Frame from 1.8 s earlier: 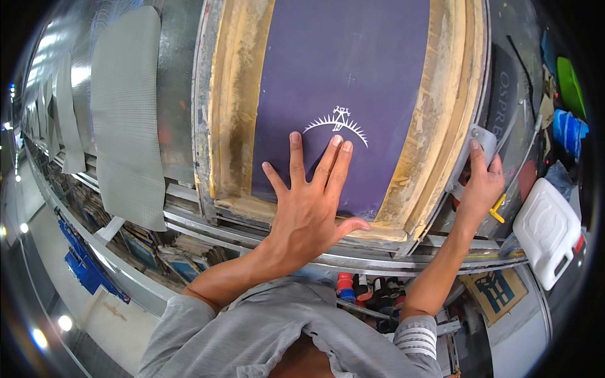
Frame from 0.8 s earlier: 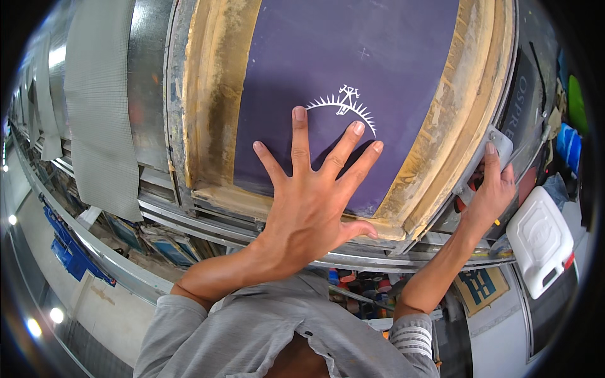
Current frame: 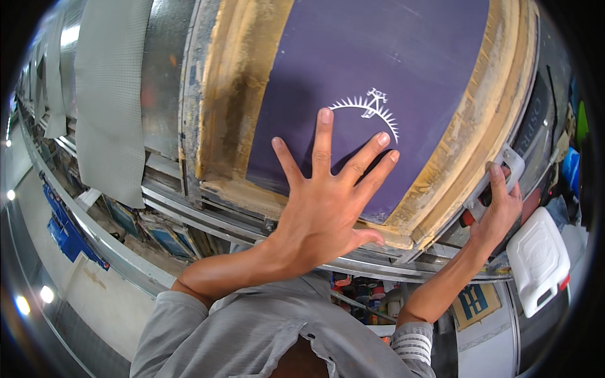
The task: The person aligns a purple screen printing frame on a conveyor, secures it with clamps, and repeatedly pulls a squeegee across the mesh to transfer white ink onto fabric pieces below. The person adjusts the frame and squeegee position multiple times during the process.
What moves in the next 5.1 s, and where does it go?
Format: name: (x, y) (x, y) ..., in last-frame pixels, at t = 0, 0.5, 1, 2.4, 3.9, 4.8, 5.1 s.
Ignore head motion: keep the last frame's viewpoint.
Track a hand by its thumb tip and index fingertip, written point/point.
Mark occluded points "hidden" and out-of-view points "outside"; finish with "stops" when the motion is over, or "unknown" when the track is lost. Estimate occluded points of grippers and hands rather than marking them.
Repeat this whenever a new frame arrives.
purple screen printing frame: (369, 85) (373, 86) (374, 84) (389, 11) (395, 19) (376, 83) (373, 86)
left hand: (375, 242)/(391, 158) (381, 240)/(392, 156) (381, 238)/(390, 153) (477, 59)/outside (486, 60)/outside (344, 181)/(336, 103) (366, 216)/(358, 130)
right hand: (495, 165)/(497, 166) (498, 163)/(497, 164) (498, 163)/(498, 163) (466, 188)/(466, 197) (475, 190)/(472, 194) (501, 162)/(496, 160) (502, 159)/(497, 156)

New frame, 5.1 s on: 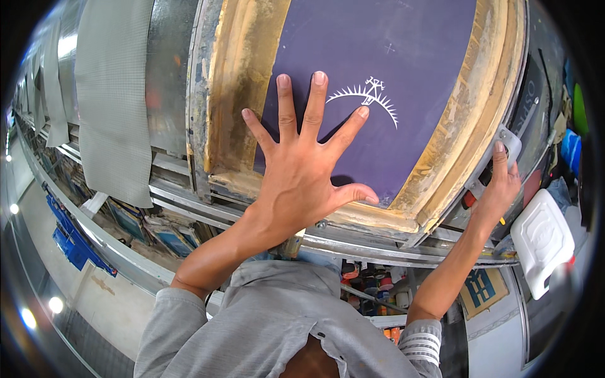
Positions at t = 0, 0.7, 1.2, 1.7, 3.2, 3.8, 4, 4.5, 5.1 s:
purple screen printing frame: (371, 76) (368, 77) (372, 74) (371, 73) (383, 45) (442, 87) (444, 93) (456, 110) (454, 112)
screwdriver with red and black handle: (470, 198) (470, 198) (470, 198) (470, 198) (397, 249) (352, 226) (354, 225) (352, 225) (359, 233)
left hand: (371, 201)/(359, 118) (366, 195)/(361, 113) (372, 197)/(364, 114) (371, 198)/(362, 115) (382, 244)/(421, 221) (373, 230)/(408, 197) (372, 230)/(407, 194) (372, 230)/(407, 198) (371, 225)/(407, 196)
right hand: (500, 141)/(495, 139) (500, 140)/(496, 135) (500, 141)/(497, 138) (499, 143)/(496, 140) (404, 254)/(387, 258) (364, 247)/(345, 249) (366, 246)/(344, 250) (365, 245)/(347, 248) (371, 250)/(363, 249)

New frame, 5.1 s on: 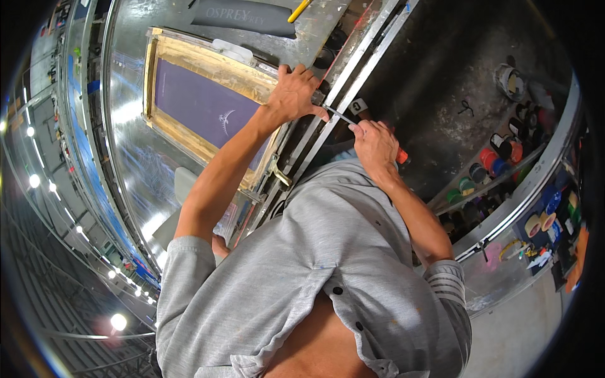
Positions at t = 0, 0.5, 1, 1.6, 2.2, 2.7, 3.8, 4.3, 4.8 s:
screwdriver with red and black handle: (356, 127) (355, 123) (350, 127) (371, 132) (362, 139) (361, 141) (368, 153) (362, 150) (364, 147)
right hand: (354, 125)/(361, 130) (352, 123)/(359, 128) (344, 128)/(349, 141) (370, 155)/(375, 132) (367, 148)/(368, 141) (365, 150)/(366, 139) (378, 168)/(382, 156) (372, 164)/(375, 154) (372, 161)/(377, 146)

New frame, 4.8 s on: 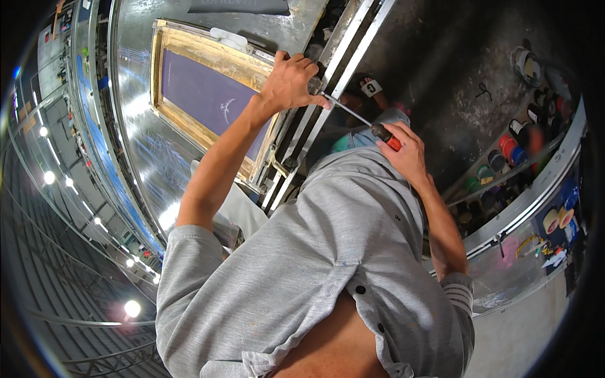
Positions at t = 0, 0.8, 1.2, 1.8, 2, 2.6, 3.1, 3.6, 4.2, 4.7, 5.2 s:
purple screen printing frame: (214, 97) (214, 95) (214, 96) (207, 95) (206, 101) (216, 92) (226, 90) (232, 98) (235, 98) (237, 101) (241, 101)
screwdriver with red and black handle: (373, 128) (369, 130) (368, 131) (438, 99) (430, 72) (254, 4) outside (246, 2) outside (247, 1) outside
left hand: (328, 105)/(309, 74) (321, 56)/(301, 68) (321, 58)/(302, 69) (323, 97)/(316, 70) (334, 85)/(323, 72) (228, 134)/(214, 137) (241, 142)/(227, 144) (234, 148)/(222, 150) stops
right hand: (381, 142)/(386, 126) (371, 140)/(375, 124) (369, 140)/(371, 127) (437, 110)/(438, 98) (432, 80)/(426, 67) (253, 25)/(260, 18) (249, 15)/(251, 8) (258, 21)/(259, 13) (260, 18)/(262, 8) (259, 19)/(260, 10) (258, 13)/outside

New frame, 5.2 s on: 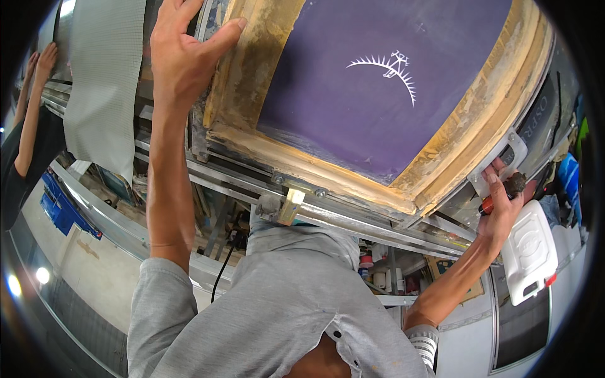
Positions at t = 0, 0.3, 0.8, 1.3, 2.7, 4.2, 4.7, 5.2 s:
purple screen printing frame: (383, 68) (383, 68) (391, 69) (385, 72) (390, 66) (401, 31) (400, 10) outside
screwdriver with red and black handle: (513, 184) (513, 185) (516, 189) (514, 188) (518, 190) (498, 198) (480, 202) (466, 218)
left hand: (239, 21)/outside (251, 18)/outside (387, 183)/(373, 95) (386, 183)/(368, 92) (401, 202)/(407, 135) (390, 207)/(397, 138) (467, 51)/outside (485, 27)/outside
right hand: (493, 174)/(497, 160) (493, 175)/(499, 161) (494, 178)/(513, 167) (491, 177)/(508, 165) (492, 181)/(503, 171) (483, 180)/(491, 175) (466, 187)/(476, 182) (454, 201)/(465, 195)

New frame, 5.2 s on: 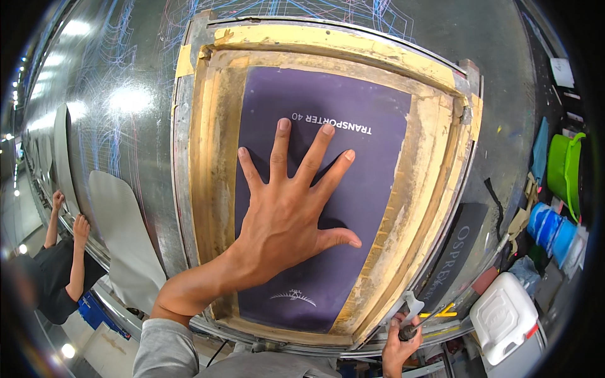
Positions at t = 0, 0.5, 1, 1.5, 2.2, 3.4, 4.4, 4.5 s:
left hand: (354, 245)/(347, 159) (351, 242)/(350, 162) (347, 242)/(345, 164) (366, 249)/(357, 165) (359, 243)/(353, 165) (207, 233)/(168, 180) (392, 259)/(378, 177) (392, 259)/(379, 176)

